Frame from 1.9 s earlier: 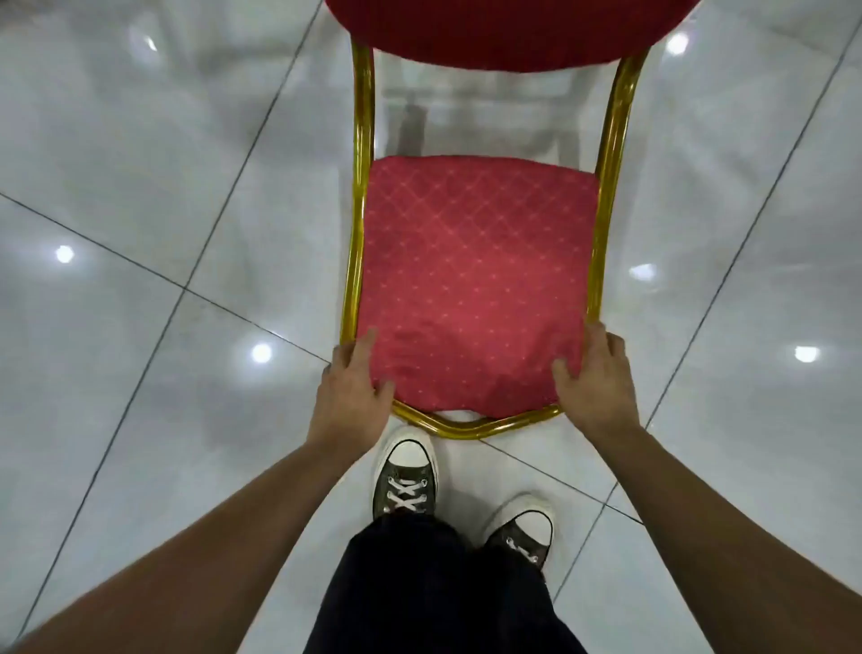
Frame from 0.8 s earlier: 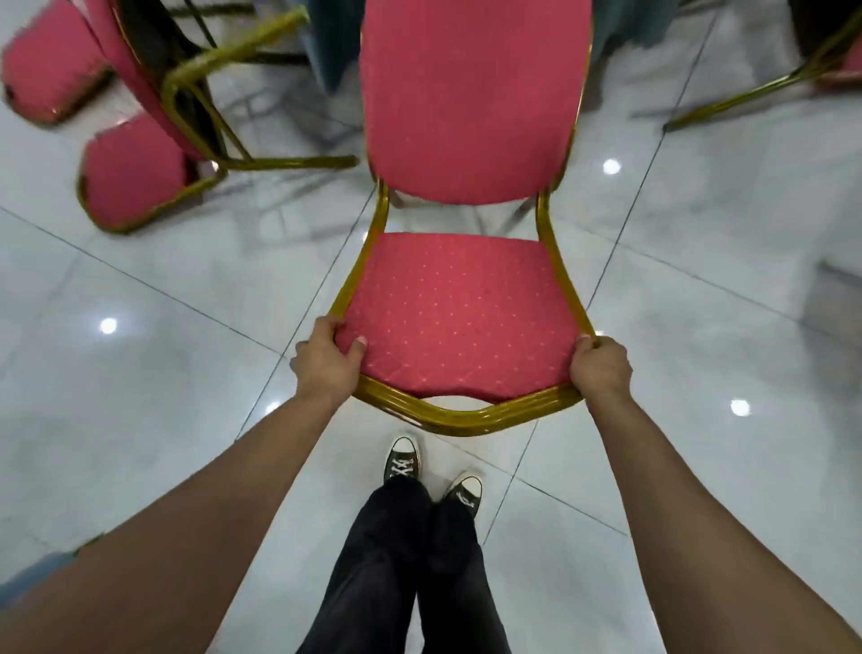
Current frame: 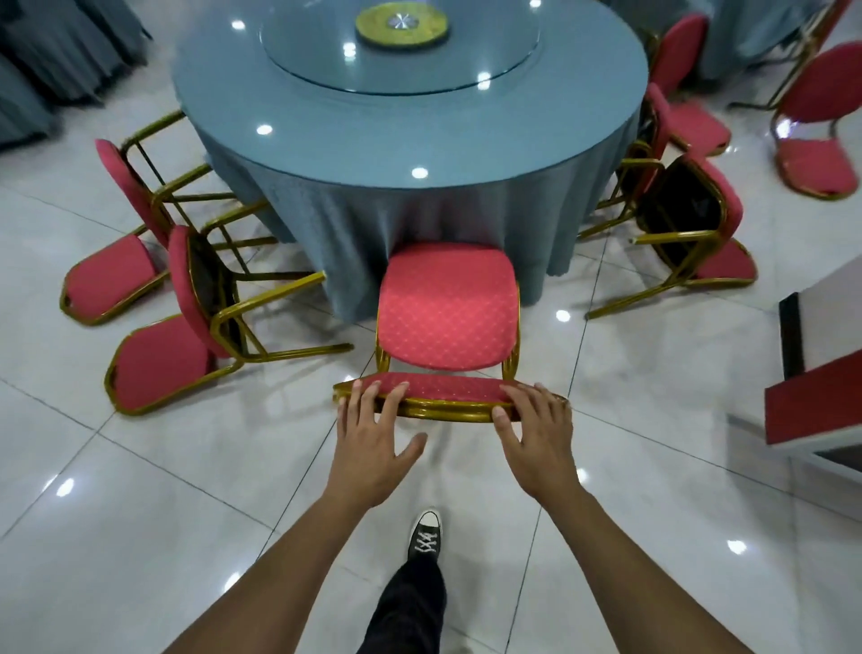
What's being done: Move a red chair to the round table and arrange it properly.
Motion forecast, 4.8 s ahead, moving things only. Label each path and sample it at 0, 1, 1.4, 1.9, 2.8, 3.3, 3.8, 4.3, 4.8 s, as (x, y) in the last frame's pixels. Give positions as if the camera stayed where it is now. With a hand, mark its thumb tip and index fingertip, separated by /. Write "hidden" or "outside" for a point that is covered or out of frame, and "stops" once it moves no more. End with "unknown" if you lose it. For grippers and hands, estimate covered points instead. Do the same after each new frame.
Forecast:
red chair with gold frame: (447, 337) (445, 298) (441, 299) (469, 305) stops
left hand: (417, 427)/(402, 380) (435, 283)/(416, 250) (537, 256)/(542, 246) (767, 185)/(778, 177) outside outside outside outside outside
right hand: (505, 404)/(509, 387) (519, 277)/(528, 260) (598, 261)/(605, 240) (814, 211)/(813, 197) outside outside outside outside outside

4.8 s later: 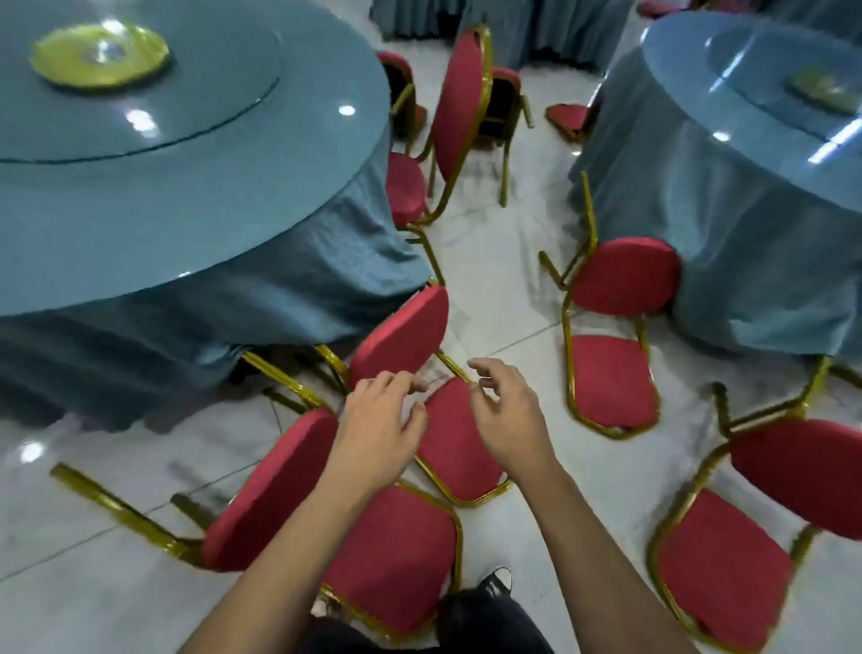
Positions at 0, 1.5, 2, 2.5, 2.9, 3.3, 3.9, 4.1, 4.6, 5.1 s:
red chair with gold frame: (330, 526) (330, 526) (381, 543) (352, 565) (308, 582) (227, 534) (186, 500) (190, 498) (302, 439) (302, 439)
left hand: (419, 402)/(424, 387) (426, 614)/(406, 608) (400, 619)/(369, 637) outside outside outside outside (169, 573)/(168, 576) (394, 447)/(390, 441) (532, 392)/(527, 386)
right hand: (475, 388)/(466, 364) (446, 536)/(437, 521) (425, 527)/(421, 493) (436, 553)/(431, 517) (408, 545)/(421, 523) (330, 488)/(340, 487) (242, 492)/(266, 477) (278, 487)/(284, 472) (447, 401)/(430, 381) (563, 353)/(548, 344)

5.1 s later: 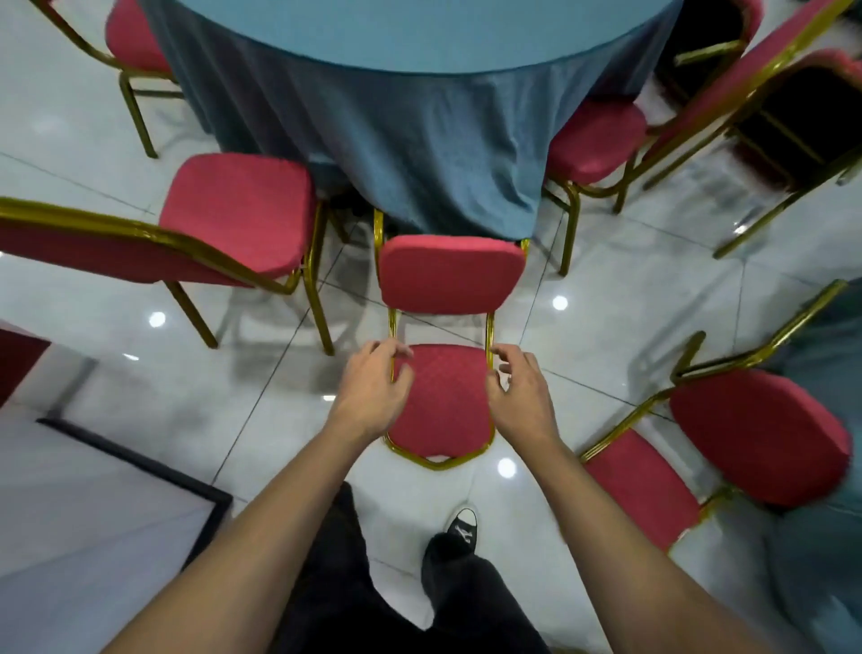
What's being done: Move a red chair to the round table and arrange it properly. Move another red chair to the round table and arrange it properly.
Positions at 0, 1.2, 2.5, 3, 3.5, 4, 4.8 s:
red chair with gold frame: (444, 330) (444, 377) (450, 318) (445, 316) (433, 312) (433, 312) hidden
left hand: (404, 363)/(412, 356) (401, 426)/(392, 411) (407, 392)/(415, 396) (511, 370)/(505, 392) (693, 308)/(684, 314) outside outside
right hand: (491, 370)/(488, 349) (477, 423)/(493, 422) (628, 360)/(616, 378) (619, 357)/(604, 363) (764, 313)/(752, 296) outside outside

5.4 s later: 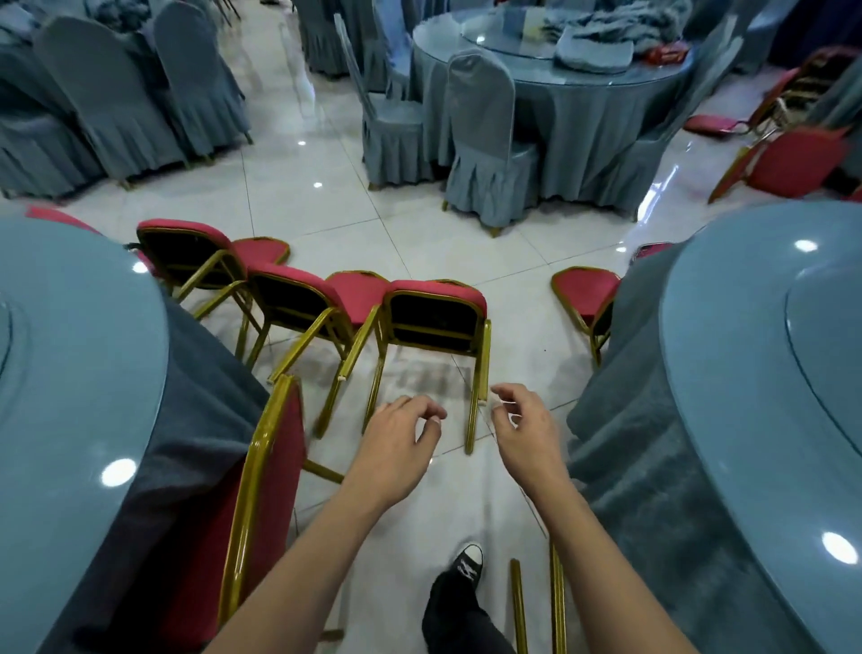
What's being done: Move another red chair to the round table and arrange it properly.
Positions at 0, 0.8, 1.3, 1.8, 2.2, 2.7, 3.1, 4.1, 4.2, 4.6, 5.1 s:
red chair with gold frame: (310, 307) (310, 307) (310, 307) (310, 307) (310, 307) (310, 307) (310, 307) (310, 307) (310, 307) (310, 307) (333, 315)
left hand: (435, 413)/(445, 410) (545, 233)/(549, 237) (550, 165)/(554, 168) (539, 115)/(540, 119) (505, 96)/(505, 99) (453, 70)/(453, 73) (411, 71)/(410, 73) (353, 155)/(350, 157) (357, 178)/(352, 179) (373, 279)/(371, 289) (378, 284)/(383, 294)
right hand: (494, 402)/(491, 385) (580, 234)/(574, 227) (579, 166)/(573, 162) (552, 119)/(545, 115) (509, 96)/(503, 93) (454, 77)/(449, 73) (408, 75)/(403, 72) (334, 157)/(333, 159) (334, 180)/(333, 180) (332, 272)/(323, 276) (329, 270)/(327, 271)

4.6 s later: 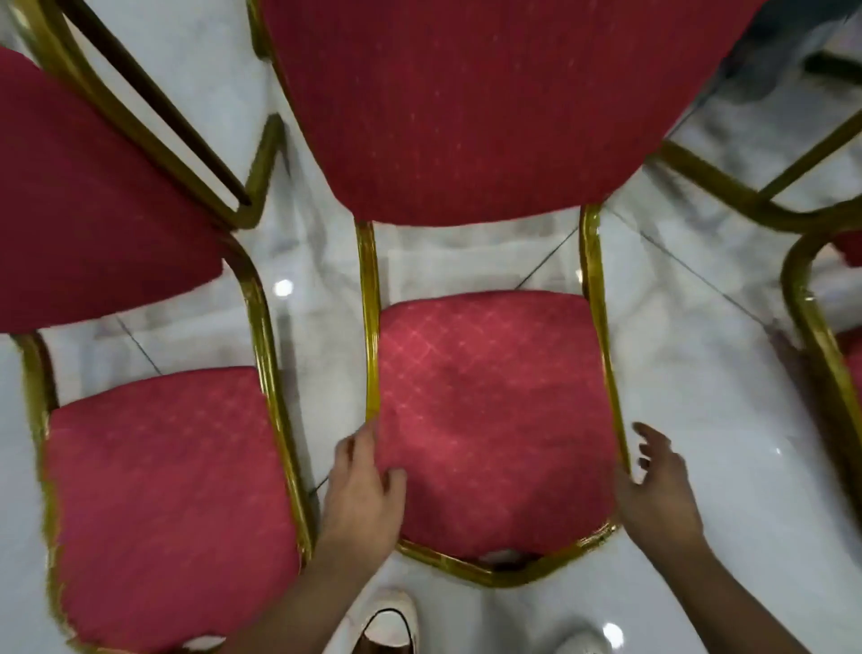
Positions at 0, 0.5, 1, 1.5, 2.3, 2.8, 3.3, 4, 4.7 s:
red chair with gold frame: (485, 290) (490, 309) outside hidden outside outside stops
red chair with gold frame: (822, 283) (822, 283) (822, 283) (822, 283) (822, 283) (822, 283) (822, 283) (822, 283) (784, 340)
left hand: (395, 460)/(380, 408) (392, 469)/(358, 434) unknown
right hand: (606, 453)/(630, 427) (620, 455)/(637, 464) unknown

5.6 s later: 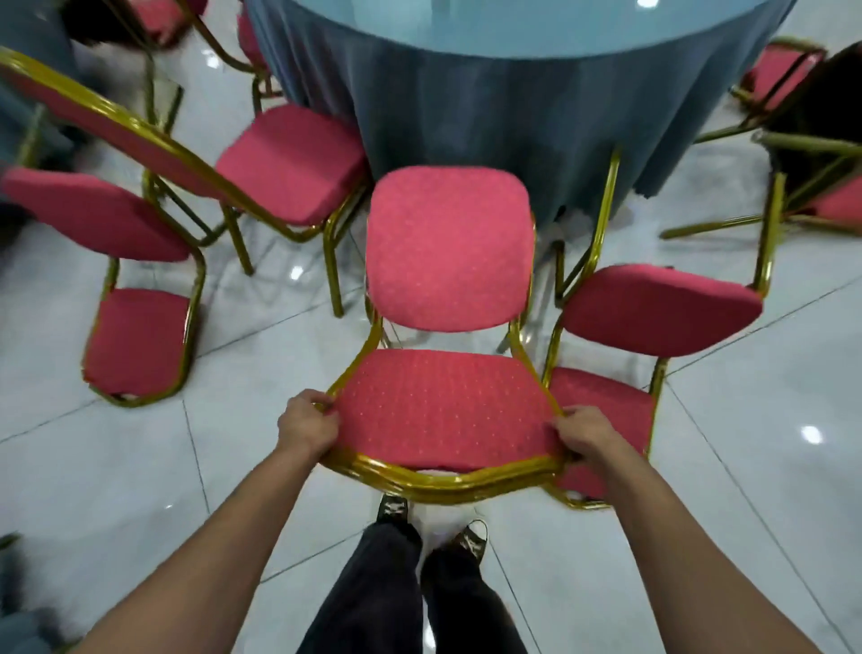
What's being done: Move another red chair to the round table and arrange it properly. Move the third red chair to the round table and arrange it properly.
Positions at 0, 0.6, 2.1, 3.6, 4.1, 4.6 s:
red chair with gold frame: (447, 337) (449, 208) (389, 234) stops
red chair with gold frame: (626, 357) (626, 357) (626, 357) (740, 347) (828, 333) (818, 252)
left hand: (336, 414)/(332, 401) (390, 233)/(366, 187) (587, 462)/(581, 445) (690, 421)/(651, 401) (824, 408)/(798, 408) outside
right hand: (547, 420)/(550, 427) (546, 230)/(556, 222) (666, 492)/(665, 480) outside outside outside

